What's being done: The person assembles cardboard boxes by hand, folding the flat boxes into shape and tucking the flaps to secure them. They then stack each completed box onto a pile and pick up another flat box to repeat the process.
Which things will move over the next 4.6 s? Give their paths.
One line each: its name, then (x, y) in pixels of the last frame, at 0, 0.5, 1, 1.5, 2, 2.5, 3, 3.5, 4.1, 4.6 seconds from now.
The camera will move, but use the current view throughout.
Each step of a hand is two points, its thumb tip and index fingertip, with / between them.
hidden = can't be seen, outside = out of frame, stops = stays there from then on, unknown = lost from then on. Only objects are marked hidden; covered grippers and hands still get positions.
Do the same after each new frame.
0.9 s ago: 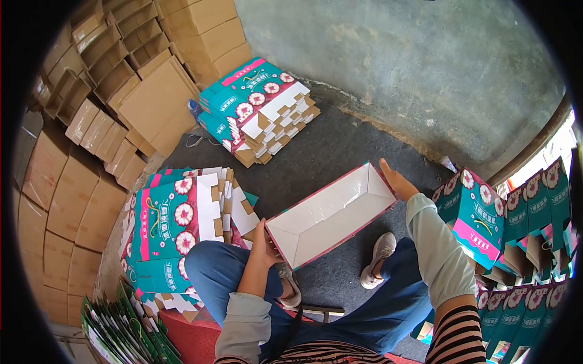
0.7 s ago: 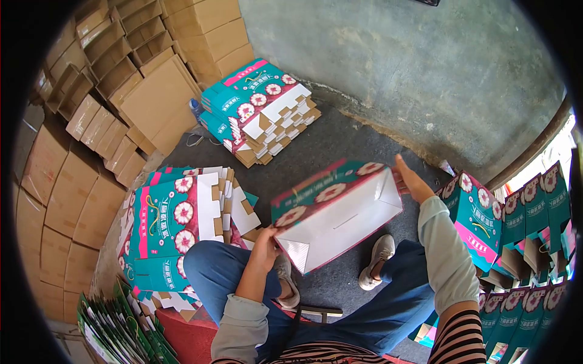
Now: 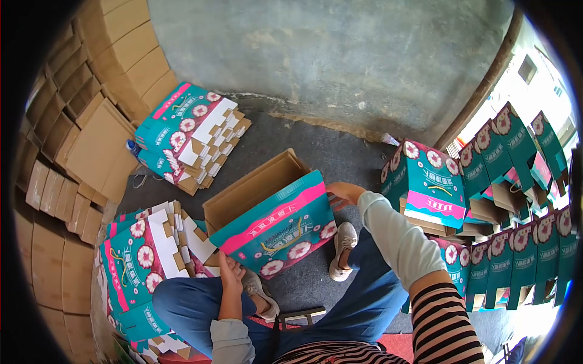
teal and pink cardboard gift box: (271, 218) (294, 228) (289, 225) (283, 231) (285, 232) (284, 230) (287, 225) (289, 230) stops
left hand: (220, 250)/(230, 252) (239, 251)/(244, 254) (251, 250)/(244, 252) (271, 250)/(254, 248) (259, 254)/(256, 255) (256, 251)/(257, 255) (254, 253)/(257, 257) (248, 257)/(251, 261) (268, 261)/(263, 248) (269, 266)/(267, 251)
right hand: (322, 186)/(320, 191) (338, 185)/(336, 193) (318, 189)/(333, 179) (317, 211)/(317, 206) (325, 209)/(328, 207) (320, 211)/(320, 209) (312, 171)/(320, 177) (312, 190)/(317, 174) (315, 212)/(299, 189) (320, 192)/(333, 191)

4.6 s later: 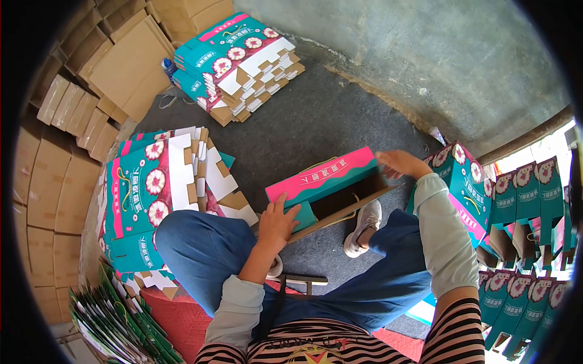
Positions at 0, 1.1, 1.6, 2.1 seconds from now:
teal and pink cardboard gift box: (328, 193) (326, 189) (428, 130) (485, 176)
left hand: (295, 224)/(298, 206) (294, 210)/(284, 211) (386, 179)/(372, 153) (468, 198)/(459, 174)
right hand: (374, 162)/(383, 165) (359, 177)/(374, 161) (466, 177)/(482, 161) (491, 230)/(497, 230)

